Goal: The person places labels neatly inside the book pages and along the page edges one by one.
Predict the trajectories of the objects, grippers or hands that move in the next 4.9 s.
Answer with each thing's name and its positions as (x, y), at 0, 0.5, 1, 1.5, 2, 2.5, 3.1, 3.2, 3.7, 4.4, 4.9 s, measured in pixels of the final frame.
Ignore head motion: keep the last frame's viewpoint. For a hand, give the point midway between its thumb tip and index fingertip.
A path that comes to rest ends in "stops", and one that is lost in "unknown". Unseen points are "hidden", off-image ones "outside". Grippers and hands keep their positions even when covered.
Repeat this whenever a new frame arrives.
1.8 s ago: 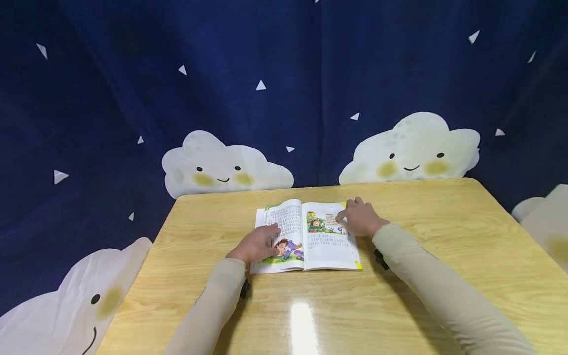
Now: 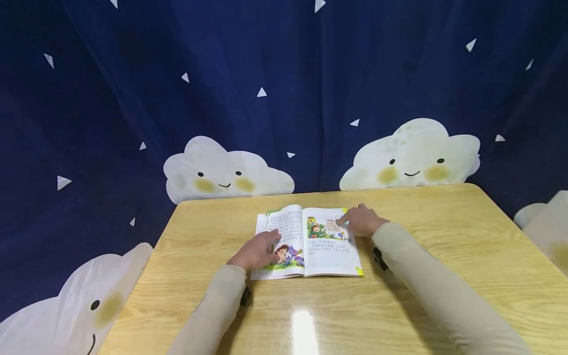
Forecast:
right hand: (342, 224) (342, 221) (365, 214) (385, 215) (389, 217) (385, 221) (380, 223) (381, 223) (381, 222) (379, 228) (378, 228)

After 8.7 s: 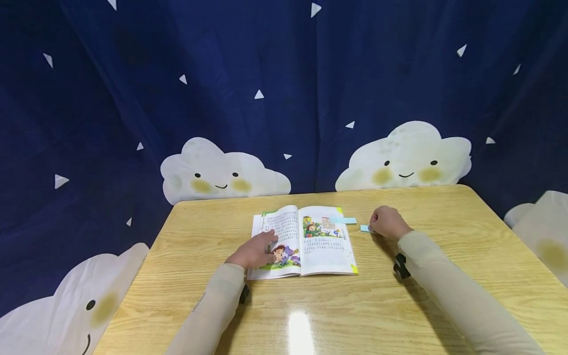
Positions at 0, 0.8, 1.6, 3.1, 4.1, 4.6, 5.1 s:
light blue sticky label: (366, 228) (366, 228) (367, 227) (367, 227) (367, 227) (366, 227) (352, 230)
right hand: (374, 227) (378, 225) (376, 227) (375, 228) (376, 227) (376, 227) (358, 228)

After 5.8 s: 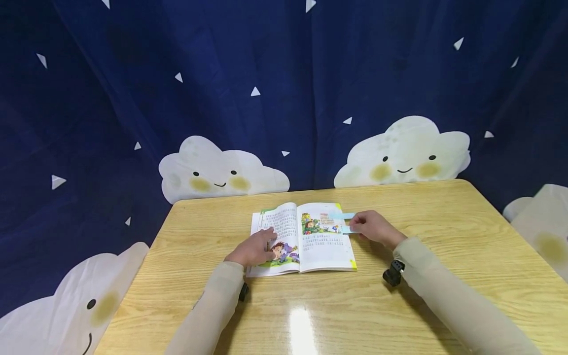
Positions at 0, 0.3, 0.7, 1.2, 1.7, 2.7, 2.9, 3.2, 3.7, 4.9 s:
right hand: (352, 228) (352, 226) (351, 227) (348, 225) (342, 227) (343, 231) (347, 230) (353, 223) (340, 236) (341, 233)

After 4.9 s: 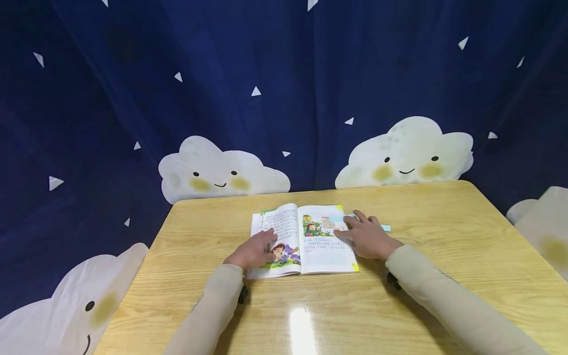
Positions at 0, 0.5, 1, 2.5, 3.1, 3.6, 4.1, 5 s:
right hand: (342, 235) (352, 234) (366, 219) (380, 218) (378, 220) (374, 224) stops

